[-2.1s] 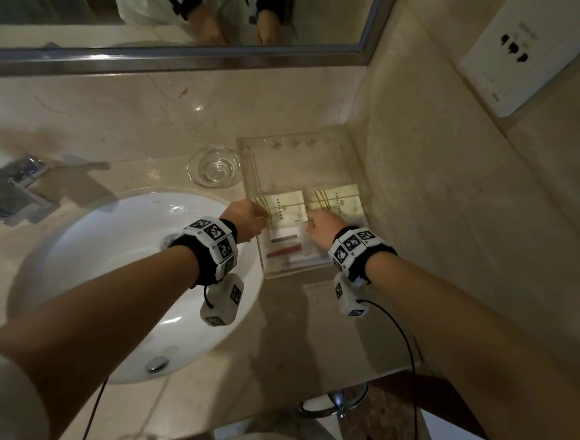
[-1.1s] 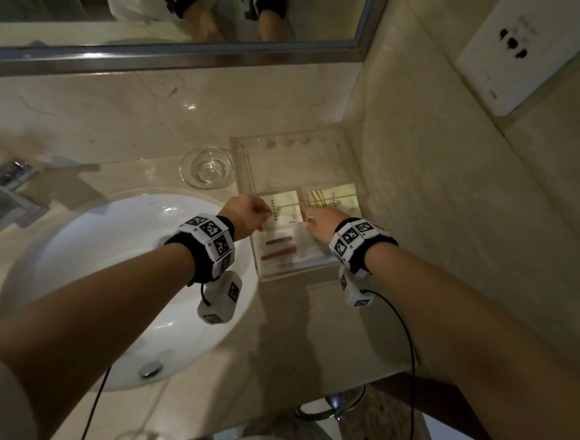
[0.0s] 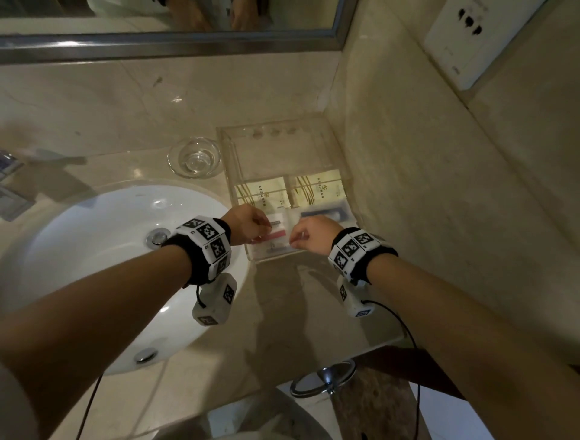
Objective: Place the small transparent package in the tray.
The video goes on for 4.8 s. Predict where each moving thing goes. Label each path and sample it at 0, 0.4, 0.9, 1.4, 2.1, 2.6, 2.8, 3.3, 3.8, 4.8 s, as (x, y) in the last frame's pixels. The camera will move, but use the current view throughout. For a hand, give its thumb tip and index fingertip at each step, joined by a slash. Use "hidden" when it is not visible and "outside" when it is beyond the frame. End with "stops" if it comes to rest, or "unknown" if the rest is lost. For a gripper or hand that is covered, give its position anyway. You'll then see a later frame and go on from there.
clear plastic toiletry tray: (295, 215) (295, 215) (295, 215) (295, 215) (295, 215) (295, 215) (295, 215) (293, 206) (286, 180) (281, 159)
left hand: (267, 230)/(269, 232) (283, 229)/(287, 226) (287, 225)/(292, 217) (297, 222)/(294, 214) (276, 202)/(279, 200) (276, 243)/(271, 208) (276, 251)/(273, 205) (268, 252)/(272, 192) (255, 219)/(257, 182) (244, 204)/(260, 189)
right hand: (292, 243)/(290, 243) (328, 214)/(324, 216) (340, 215)/(336, 212) (335, 224)/(327, 213) (312, 228)/(316, 198) (307, 260)/(290, 217) (308, 258)/(295, 200) (307, 238)/(290, 190) (304, 207)/(295, 172) (301, 185)/(293, 179)

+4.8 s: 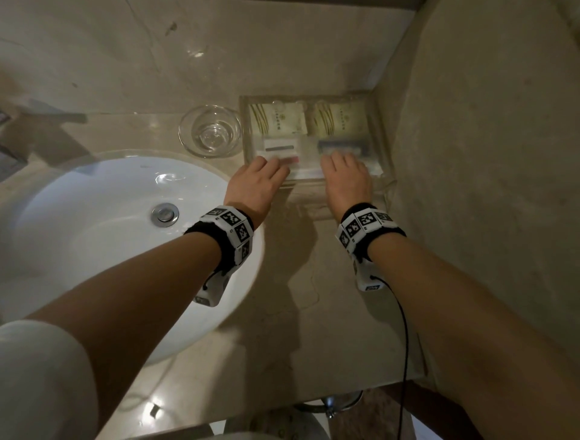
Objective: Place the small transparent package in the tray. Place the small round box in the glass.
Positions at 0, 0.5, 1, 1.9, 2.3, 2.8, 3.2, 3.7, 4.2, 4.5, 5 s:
small round white box: hidden hidden outside outside outside outside (48, 61) (214, 130) (219, 134) (219, 134) (234, 119)
round clear glass dish: (211, 131) (211, 131) (211, 131) (211, 131) (211, 131) (211, 131) (211, 131) (211, 131) (211, 131) (211, 131) (226, 115)
left hand: (263, 196)/(284, 181) (268, 200)/(281, 167) (84, 183)/(80, 182) outside outside outside (68, 71)/(50, 41) (225, 138)/(215, 117) (203, 139)/(194, 103) (200, 144)/(187, 139) (203, 122)/(205, 104)
right hand: (333, 182)/(324, 173) (335, 191)/(327, 164) (227, 136)/(239, 122) (96, 138)/(113, 141) (108, 149)/(109, 162) (107, 138)/(114, 141) (212, 129)/(213, 134) (309, 162)/(306, 160) (316, 164)/(313, 161) (313, 164)/(310, 161) (288, 121)/(288, 126)

